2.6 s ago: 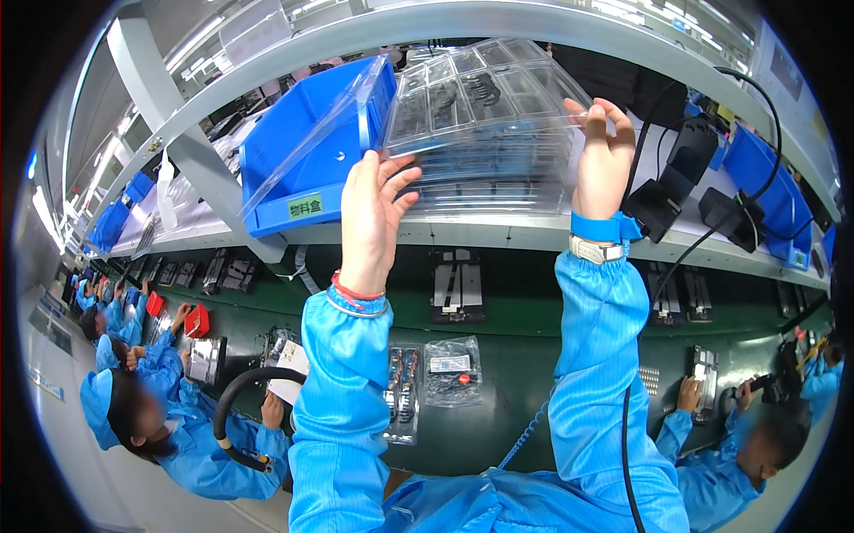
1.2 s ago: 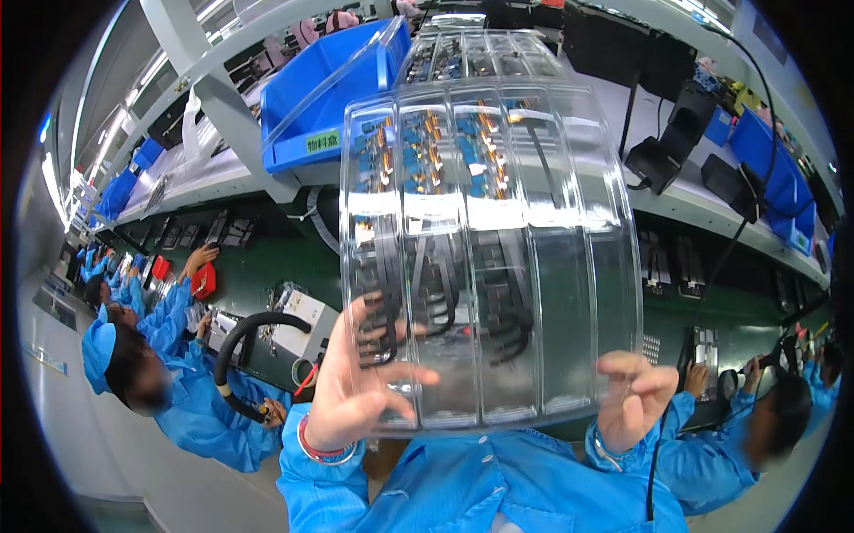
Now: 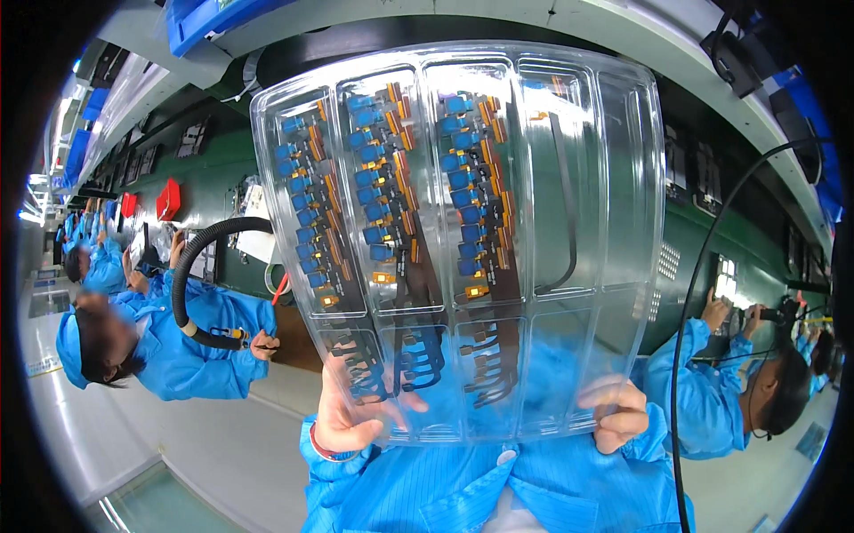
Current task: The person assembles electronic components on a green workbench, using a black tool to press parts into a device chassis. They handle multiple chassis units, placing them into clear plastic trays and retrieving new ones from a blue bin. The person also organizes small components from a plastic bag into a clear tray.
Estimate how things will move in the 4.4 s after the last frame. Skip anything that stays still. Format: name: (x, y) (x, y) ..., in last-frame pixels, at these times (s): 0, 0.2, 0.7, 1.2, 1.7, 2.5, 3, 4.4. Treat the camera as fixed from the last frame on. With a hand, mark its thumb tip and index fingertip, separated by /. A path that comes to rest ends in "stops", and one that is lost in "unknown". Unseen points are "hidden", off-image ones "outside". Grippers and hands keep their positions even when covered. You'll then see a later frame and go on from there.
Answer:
clear tray of flex cables: (460, 247) (468, 242) (453, 238) (370, 228) stops
empty clear plastic tray lid: (460, 240) (467, 235) (454, 234) (369, 226) (365, 228) (366, 281) (313, 53) outside
left hand: (377, 423)/(340, 326) (383, 405)/(355, 311) (399, 297)/(392, 264) (315, 258)/(311, 247) (318, 259)/(311, 249) (362, 323)/(347, 302) (145, 369)/(119, 305) (499, 303)/(515, 292)
right hand: (597, 437)/(603, 419) (590, 414)/(597, 394) (522, 312)/(530, 272) (412, 284)/(422, 252) (405, 280)/(415, 249) (485, 323)/(475, 291) (611, 108)/(597, 23) (514, 287)/(535, 254)

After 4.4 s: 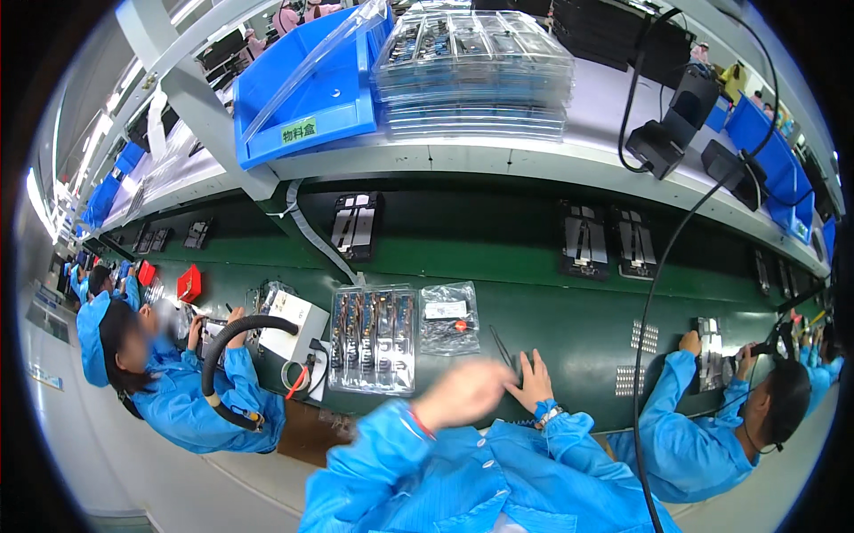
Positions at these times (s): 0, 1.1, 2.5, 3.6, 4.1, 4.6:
black tweezers: (503, 349) (506, 352) hidden hidden (490, 429) (472, 351)
black tablet chassis with silver plate: (583, 240) (583, 240) (540, 262) (476, 414) (460, 399) (463, 398)
left hand: (491, 388)/(503, 379) (473, 458)/(485, 450) (422, 414)/(431, 409) (447, 444)/(451, 429) (443, 429)/(444, 417) (465, 370)/(452, 355)
right hand: (509, 386)/(525, 356) (521, 356)/(522, 345) (560, 275)/(564, 281) (509, 430)/(505, 427) (516, 421)/(496, 422) (472, 348)/(471, 338)

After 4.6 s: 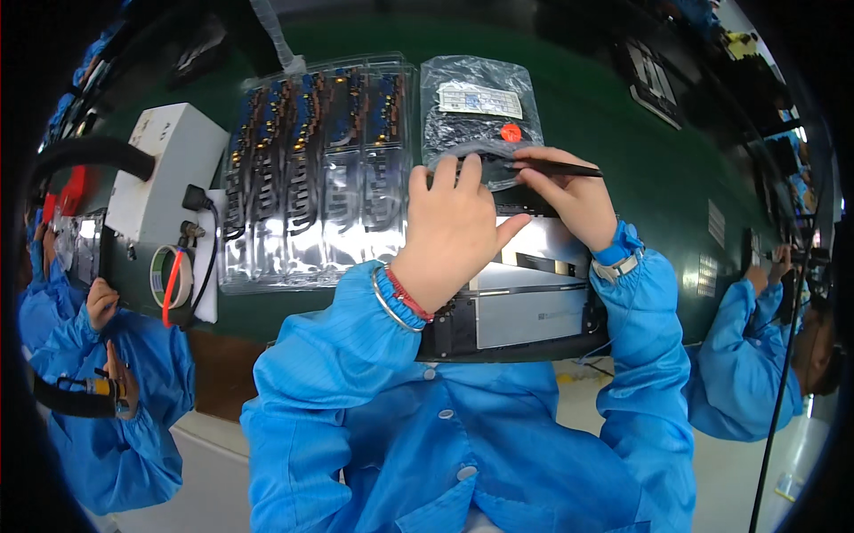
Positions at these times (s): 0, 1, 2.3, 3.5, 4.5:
black tweezers: (558, 168) (569, 180) (177, 369) (589, 210) (667, 282)
left hand: (512, 222)/(480, 192) (518, 237)/(493, 196) (166, 388)/(160, 366) (517, 236)/(532, 204) (477, 367)/(489, 348)
right hand: (525, 174)/(520, 156) (543, 184)/(539, 168) (159, 380)/(163, 383) (560, 215)/(557, 204) (651, 280)/(647, 273)

